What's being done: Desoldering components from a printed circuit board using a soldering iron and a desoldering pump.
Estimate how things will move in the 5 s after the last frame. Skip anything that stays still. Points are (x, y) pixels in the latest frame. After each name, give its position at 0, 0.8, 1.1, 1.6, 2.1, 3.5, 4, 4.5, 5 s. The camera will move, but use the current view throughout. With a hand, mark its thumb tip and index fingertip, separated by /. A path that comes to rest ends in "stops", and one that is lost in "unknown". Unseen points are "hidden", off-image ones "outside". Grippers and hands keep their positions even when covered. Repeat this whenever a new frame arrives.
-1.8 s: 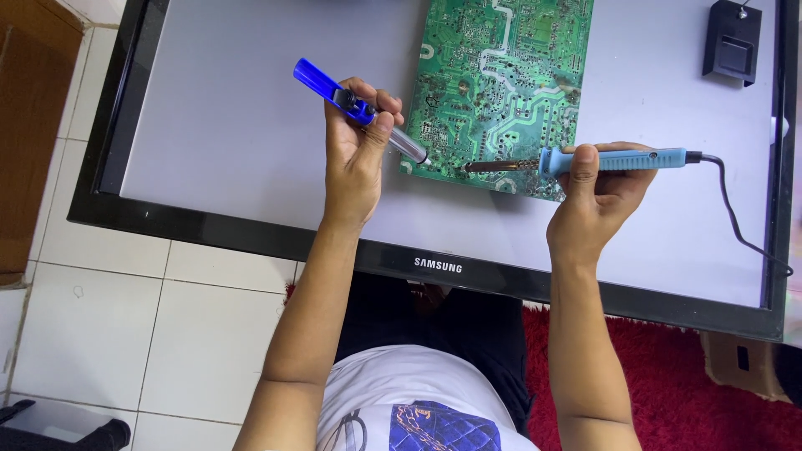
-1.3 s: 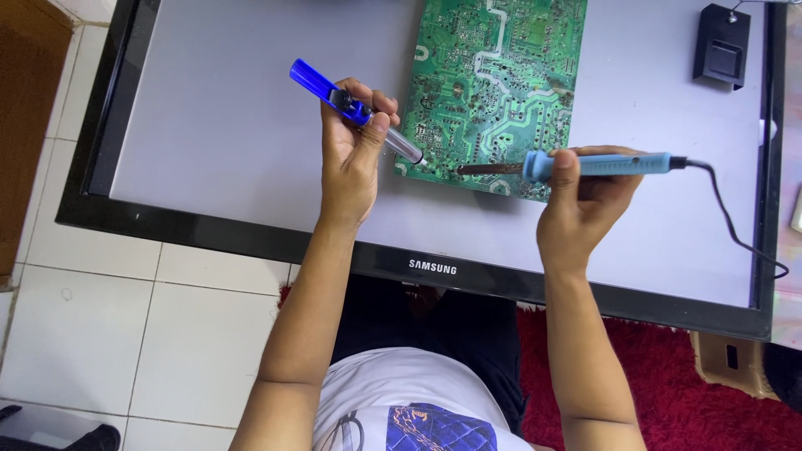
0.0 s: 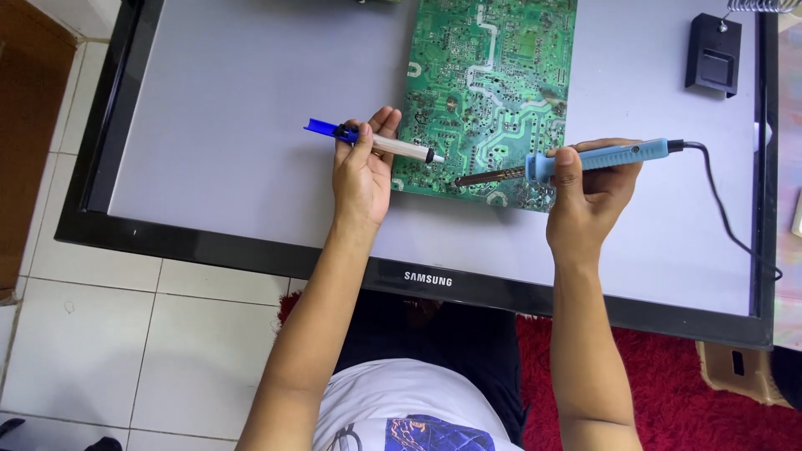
blue and silver desoldering pump: (375, 142) (375, 142) (354, 131) (368, 121) (382, 130) (386, 136) stops
left hand: (363, 126)/(359, 124) (365, 127)/(358, 123) (355, 120)/(342, 109) (392, 128)/(373, 81) (405, 139)/(392, 94) (406, 147)/(390, 103) stops
right hand: (562, 147)/(586, 148) (542, 148)/(570, 151) (558, 145)/(580, 154) (559, 132)/(576, 141) (573, 152)/(584, 164) (553, 143)/(577, 148) (545, 140)/(571, 143) (556, 140)/(577, 149) (568, 155)/(583, 164)

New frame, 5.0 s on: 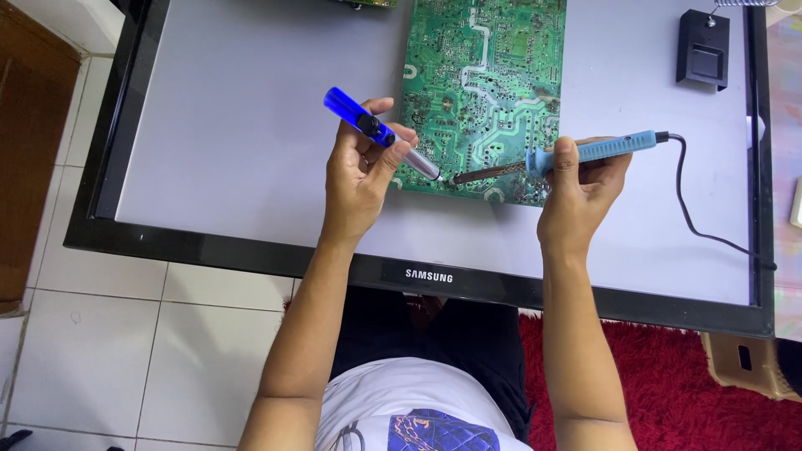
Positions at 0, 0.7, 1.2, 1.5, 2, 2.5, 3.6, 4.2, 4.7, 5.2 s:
light blue soldering iron: (560, 157) (557, 152) (552, 124) (555, 139) (559, 177) (549, 186) (559, 178) stops
left hand: (404, 143)/(385, 105) (391, 139)/(380, 109) (390, 140)/(381, 108) (390, 144)/(382, 111) (386, 143)/(378, 110) (384, 145)/(376, 111) (387, 147)/(379, 114) (390, 149)/(382, 115) stops
right hand: (567, 140)/(582, 147) (548, 136)/(572, 139) (544, 101)/(566, 108) (562, 116)/(576, 123) (559, 163)/(574, 163) (537, 176)/(561, 174) (567, 164)/(584, 169) (571, 161)/(586, 166) stops

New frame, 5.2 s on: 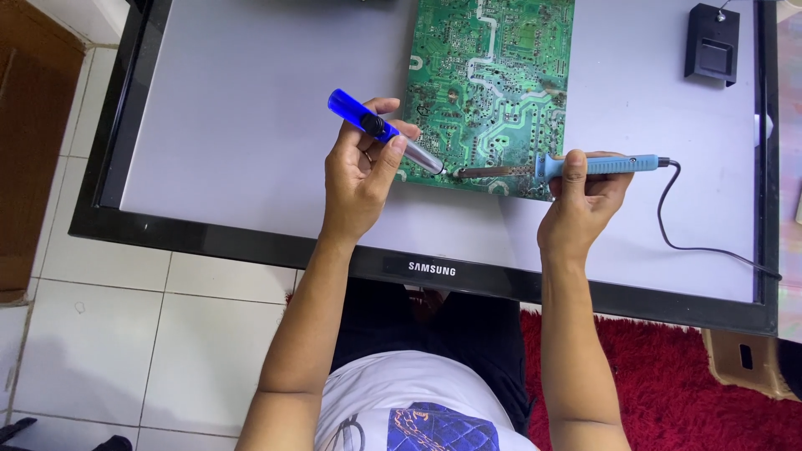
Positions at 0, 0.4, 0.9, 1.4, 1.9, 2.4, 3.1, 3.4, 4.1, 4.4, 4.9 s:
blue and silver desoldering pump: (388, 134) (390, 135) (345, 125) (358, 121) (343, 116) (356, 117) (359, 119) (365, 119) (368, 115) (370, 120) (360, 131)
light blue soldering iron: (564, 167) (565, 164) (582, 163) (568, 164) (563, 149) (565, 138) (554, 131) (553, 134) (534, 139) (542, 146) (554, 149)
left hand: (399, 142)/(392, 108) (399, 142)/(391, 110) (283, 105)/(353, 121) (357, 105)/(372, 88) (326, 97)/(349, 100) (341, 100)/(362, 102) (342, 99)/(363, 102) (348, 98)/(367, 99) (372, 105)/(353, 78) (371, 102)/(365, 84) (340, 103)/(372, 115)
right hand: (577, 151)/(590, 160) (576, 147)/(590, 157) (596, 146)/(611, 153) (571, 150)/(586, 151) (575, 130)/(587, 135) (562, 117)/(584, 118) (531, 129)/(558, 117) (525, 137)/(551, 122) (510, 142)/(524, 132) (523, 146)/(541, 137) (535, 145)/(559, 138)

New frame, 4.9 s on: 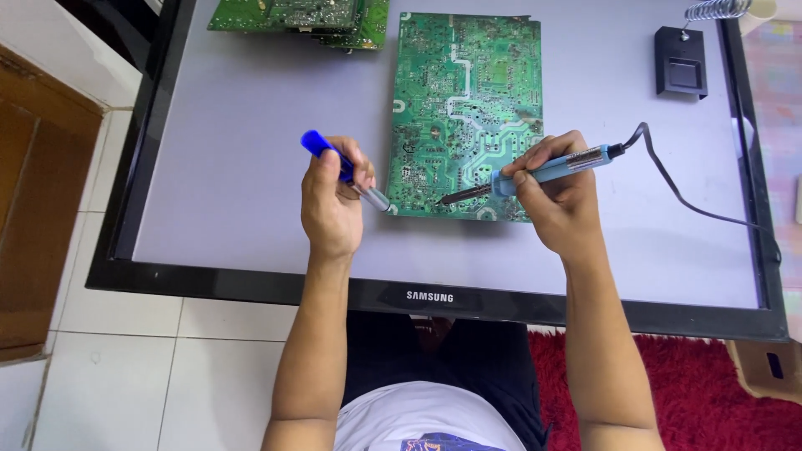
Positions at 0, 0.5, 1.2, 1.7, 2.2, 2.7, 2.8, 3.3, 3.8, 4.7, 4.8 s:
blue and silver desoldering pump: (348, 174) (344, 166) (347, 169) (347, 169) (347, 171) (346, 170) (348, 171) (348, 172) (346, 172) (370, 164) (371, 167)
light blue soldering iron: (533, 175) (541, 172) (539, 157) (519, 130) (513, 123) (541, 151) (546, 160) (548, 177) (550, 189) (538, 157) (544, 167)
left hand: (328, 151)/(359, 158) (329, 151)/(345, 146) (331, 154)/(347, 147) (333, 154)/(346, 150) (333, 154)/(345, 150) (330, 153)/(341, 150) (328, 154)/(341, 149) (329, 156)/(341, 150) (330, 156)/(343, 154) (357, 148)/(371, 144) (358, 151)/(371, 149)
right hand: (515, 173)/(535, 165) (536, 160)/(557, 156) (533, 145)/(551, 141) (511, 125)/(520, 112) (503, 118)/(512, 107) (538, 135)/(551, 130) (546, 141)/(563, 140) (553, 156)/(568, 159) (559, 169)/(572, 182) (531, 135)/(553, 137) (550, 146)/(568, 155)

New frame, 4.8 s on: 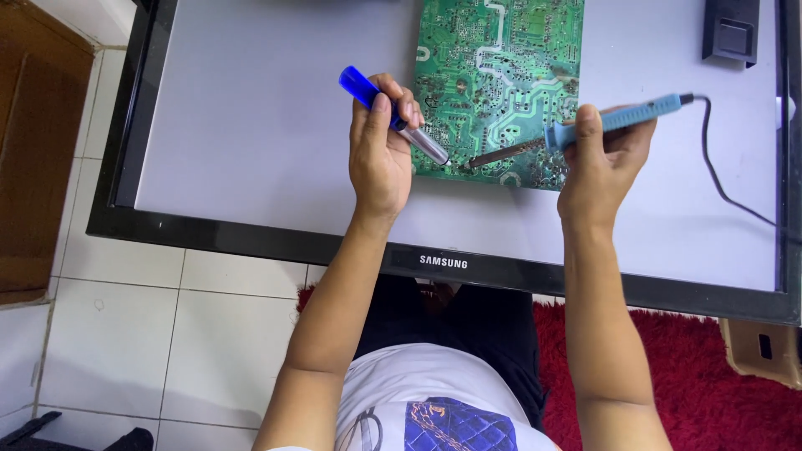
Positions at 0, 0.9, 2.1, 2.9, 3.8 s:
blue and silver desoldering pump: (396, 118) (423, 123) (367, 112) (326, 66) (379, 89)
light blue soldering iron: (580, 130) (625, 138) (625, 140) (626, 156) (618, 146)
left hand: (383, 98)/(398, 97) (446, 120)/(437, 110) (383, 100)/(377, 88) (342, 94)/(347, 59) (372, 76)/(392, 97)
right hand: (591, 107)/(608, 118) (636, 113)/(657, 124) (651, 125)/(641, 130) (644, 147)/(644, 147) (623, 133)/(625, 134)

